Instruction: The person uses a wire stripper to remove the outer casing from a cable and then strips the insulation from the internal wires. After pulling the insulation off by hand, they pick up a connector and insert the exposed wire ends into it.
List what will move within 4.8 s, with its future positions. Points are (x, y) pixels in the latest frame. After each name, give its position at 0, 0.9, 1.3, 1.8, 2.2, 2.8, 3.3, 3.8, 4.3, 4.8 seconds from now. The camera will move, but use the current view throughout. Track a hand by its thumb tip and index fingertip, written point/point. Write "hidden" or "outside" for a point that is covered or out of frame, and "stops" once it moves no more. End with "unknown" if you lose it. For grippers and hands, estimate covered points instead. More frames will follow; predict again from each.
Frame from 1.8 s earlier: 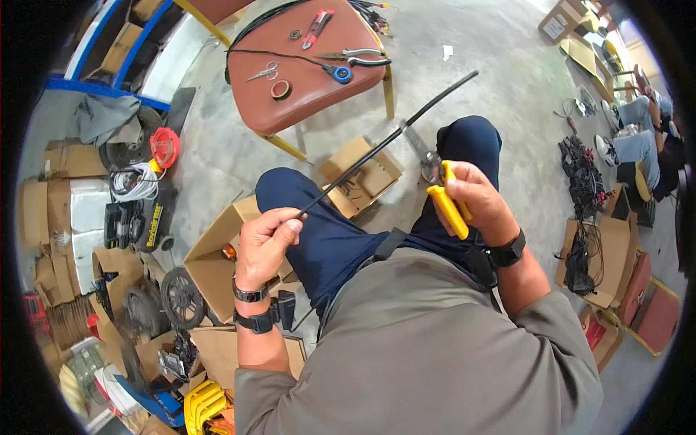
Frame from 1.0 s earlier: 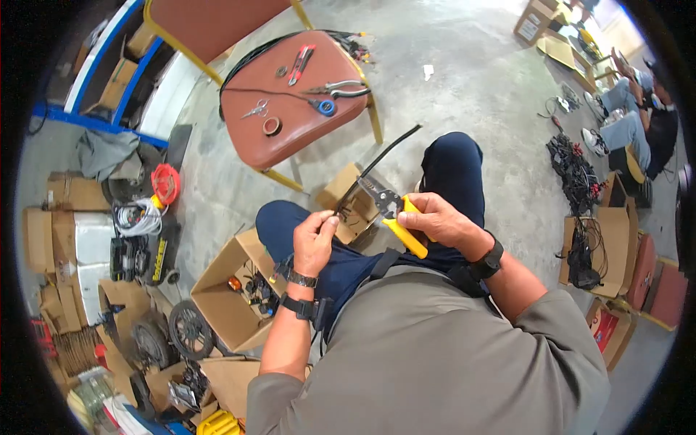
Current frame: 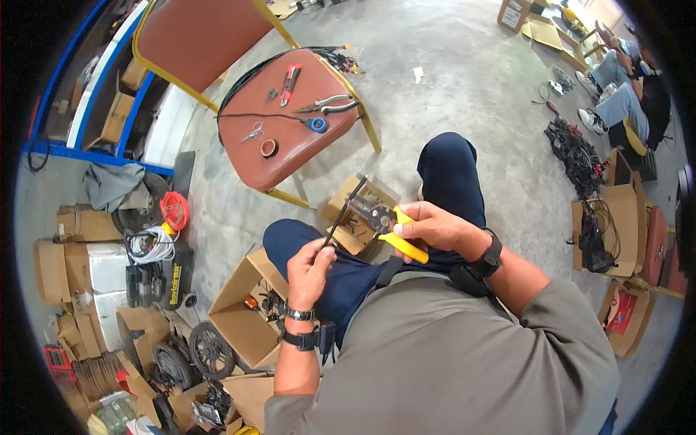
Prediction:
yellow-handled wire stripper: (387, 222) (381, 235) (381, 239) (380, 242) (378, 246) (378, 239) (378, 248) (377, 255) stops
black cable with small yellow connector: (332, 233) (341, 227) (340, 230) (340, 230) (340, 233) (341, 229) (345, 234) (336, 245) (342, 245) (342, 248)
left hand: (328, 248)/(330, 242) (339, 231)/(344, 227) (340, 231)/(344, 225) (340, 234)/(343, 227) (337, 237)/(342, 232) (341, 233)/(347, 230) (346, 239)/(349, 236) (342, 247)/(347, 238) (339, 253)/(342, 242) (337, 255)/(340, 245)
right hand: (394, 229)/(393, 235) (390, 242)/(390, 246) (387, 257)/(393, 248) (388, 255)/(390, 254) (386, 263)/(389, 256) (388, 256)/(392, 246) (382, 255)/(384, 256) (382, 260)/(383, 263) (385, 262)/(386, 267) (389, 264)/(387, 271)

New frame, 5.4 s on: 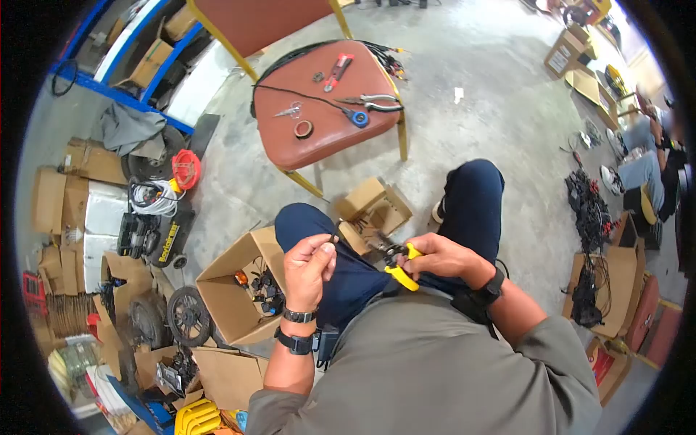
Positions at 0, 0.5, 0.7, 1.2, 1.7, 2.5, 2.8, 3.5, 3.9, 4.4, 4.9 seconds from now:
yellow-handled wire stripper: (395, 258) (406, 253) (414, 252) (433, 246) (429, 238) (362, 135) (325, 115) stops
black cable with small yellow connector: (332, 239) (349, 248) (354, 249) (343, 251) (327, 266) (304, 203) (300, 203) (305, 200) (312, 208) stops
left hand: (329, 246)/(334, 241) (346, 254)/(350, 252) (352, 257)/(355, 254) (342, 259)/(345, 254) (326, 263)/(335, 256) (304, 209)/(307, 204) (300, 210)/(303, 204) (307, 207)/(311, 203) (312, 211)/(315, 212) (309, 213)/(311, 210) (308, 214)/(309, 211)
right hand: (404, 268)/(400, 268) (412, 261)/(408, 265) (418, 263)/(417, 264) (434, 261)/(430, 258) (433, 252)/(427, 250) (350, 147)/(350, 136) (322, 125)/(314, 105) (468, 285)/(468, 277) (435, 286)/(433, 278) (388, 144)/(387, 138) (352, 119)/(350, 106)

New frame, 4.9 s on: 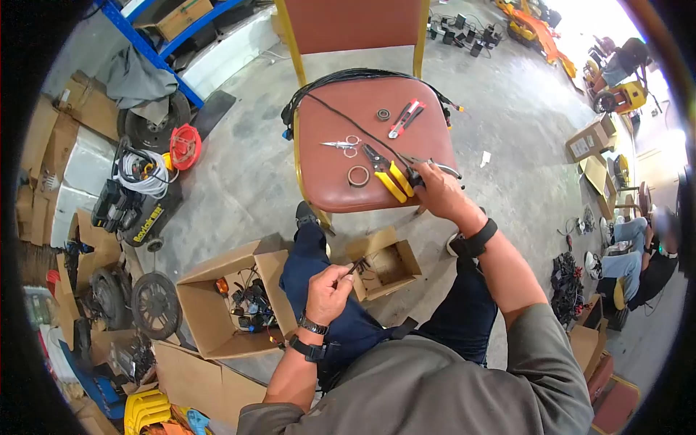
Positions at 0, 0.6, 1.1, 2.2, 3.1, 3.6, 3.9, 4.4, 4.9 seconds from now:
black cable with small yellow connector: (351, 271) (332, 256) (261, 254) (416, 302) (454, 322) (354, 330) (370, 327) (397, 314) (401, 318)
black cable with blue connector: (364, 130) (376, 193) (321, 277) (407, 275) (432, 290) (351, 317) (366, 312) (387, 304) (384, 309)
left hand: (350, 278)/(349, 274) (335, 264)/(337, 262) (260, 252)/(267, 250) (413, 313)/(414, 302) (387, 298)/(386, 298) (318, 338)/(311, 336) (348, 336)/(343, 324) (388, 325)/(390, 315) (391, 327)/(392, 324)
right hand: (418, 187)/(419, 172) (433, 275)/(426, 250) (401, 344)/(385, 329) (429, 312)/(416, 286) (606, 348)/(571, 340) (426, 299)/(406, 304) (418, 294)/(398, 297) (432, 293)/(413, 291) (427, 299)/(415, 300)

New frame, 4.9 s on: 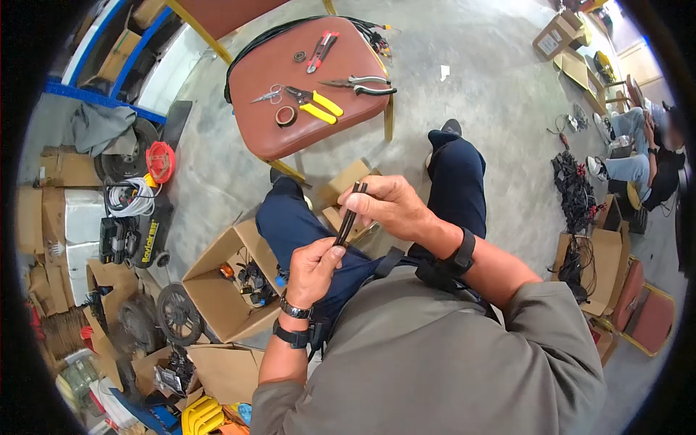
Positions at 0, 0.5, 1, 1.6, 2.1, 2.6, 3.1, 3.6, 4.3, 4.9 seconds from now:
black cable with small yellow connector: (340, 233) (335, 235) (351, 235) (358, 225) (348, 226) (347, 218) (331, 202) (304, 125) (303, 90) (304, 88)
black cable with blue connector: (345, 235) (341, 238) (353, 239) (355, 233) (347, 230) (342, 224) (326, 208) (295, 124) (295, 77) (298, 79)
left hand: (341, 248)/(345, 245) (339, 251)/(340, 252) (352, 249)/(354, 245) (352, 241)/(357, 239) (337, 242)/(341, 242) (324, 246)/(325, 252) (279, 248)/(277, 247) (239, 159)/(239, 160) (257, 89)/(252, 92) (256, 95)/(252, 86)
right hand: (348, 199)/(343, 207) (353, 189)/(345, 205) (376, 191)/(369, 206) (394, 224)/(380, 202) (367, 192)/(357, 203) (382, 162)/(371, 171) (398, 138)/(391, 143) (391, 76)/(389, 73) (370, 57)/(375, 57) (367, 57)/(375, 57)

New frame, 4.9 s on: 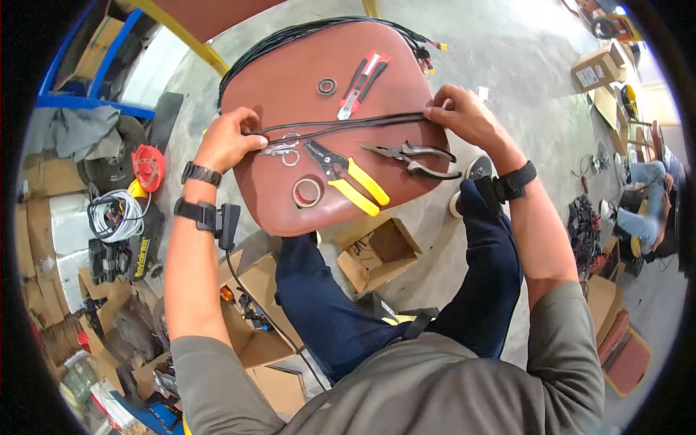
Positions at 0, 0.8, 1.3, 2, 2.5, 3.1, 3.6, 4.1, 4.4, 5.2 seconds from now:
yellow-handled wire stripper: (341, 174) (341, 174) (341, 174) (341, 174) (341, 174) (341, 174) (341, 174) (341, 174) (338, 173) (464, 348)
black cable with small yellow connector: (326, 123) (313, 107) stops
black cable with blue connector: (326, 130) (309, 141) (309, 141) (309, 141) (290, 143) (254, 167) (360, 324) (386, 325) (378, 309) (400, 339)
left hand: (261, 144)/(256, 126) (337, 292)/(328, 285) (325, 308)/(316, 306) (307, 316)/(300, 315) (284, 320)/(278, 321) (282, 314)/(277, 314) (323, 338)/(310, 328) (394, 320)/(397, 318) (388, 318)/(388, 305) (407, 365)/(412, 348)
right hand: (429, 110)/(435, 108) (498, 259)/(506, 253) (486, 279)/(494, 273) (455, 275)/(457, 264) (402, 135)/(394, 120) (361, 150)/(355, 136) (390, 322)/(386, 320) (389, 327)/(381, 324) (356, 214)/(345, 180) (470, 369)/(458, 355)

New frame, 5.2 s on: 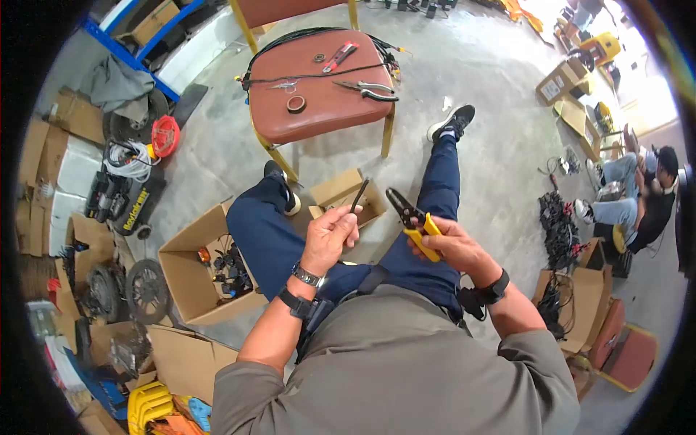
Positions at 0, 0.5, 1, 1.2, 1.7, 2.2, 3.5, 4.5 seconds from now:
yellow-handled wire stripper: (414, 223) (396, 232) (372, 221) (373, 221) (370, 224) (371, 227) (370, 228) (363, 236)
black cable with blue connector: (351, 213) (345, 234) (341, 228) (343, 230) (343, 232) (343, 233) (344, 230) (336, 234)
left hand: (353, 217)/(359, 208) (354, 218)/(362, 211) (344, 216)/(352, 216) (347, 217)/(355, 216) (350, 220)/(357, 222) (349, 222)/(357, 225) (351, 221)/(354, 224) (345, 238)/(349, 224)
right hand: (424, 240)/(409, 226) (410, 255)/(400, 230) (392, 237)/(383, 209) (396, 234)/(383, 207) (395, 238)/(382, 211) (387, 243)/(384, 210) (380, 244)/(379, 218) (389, 234)/(377, 203)

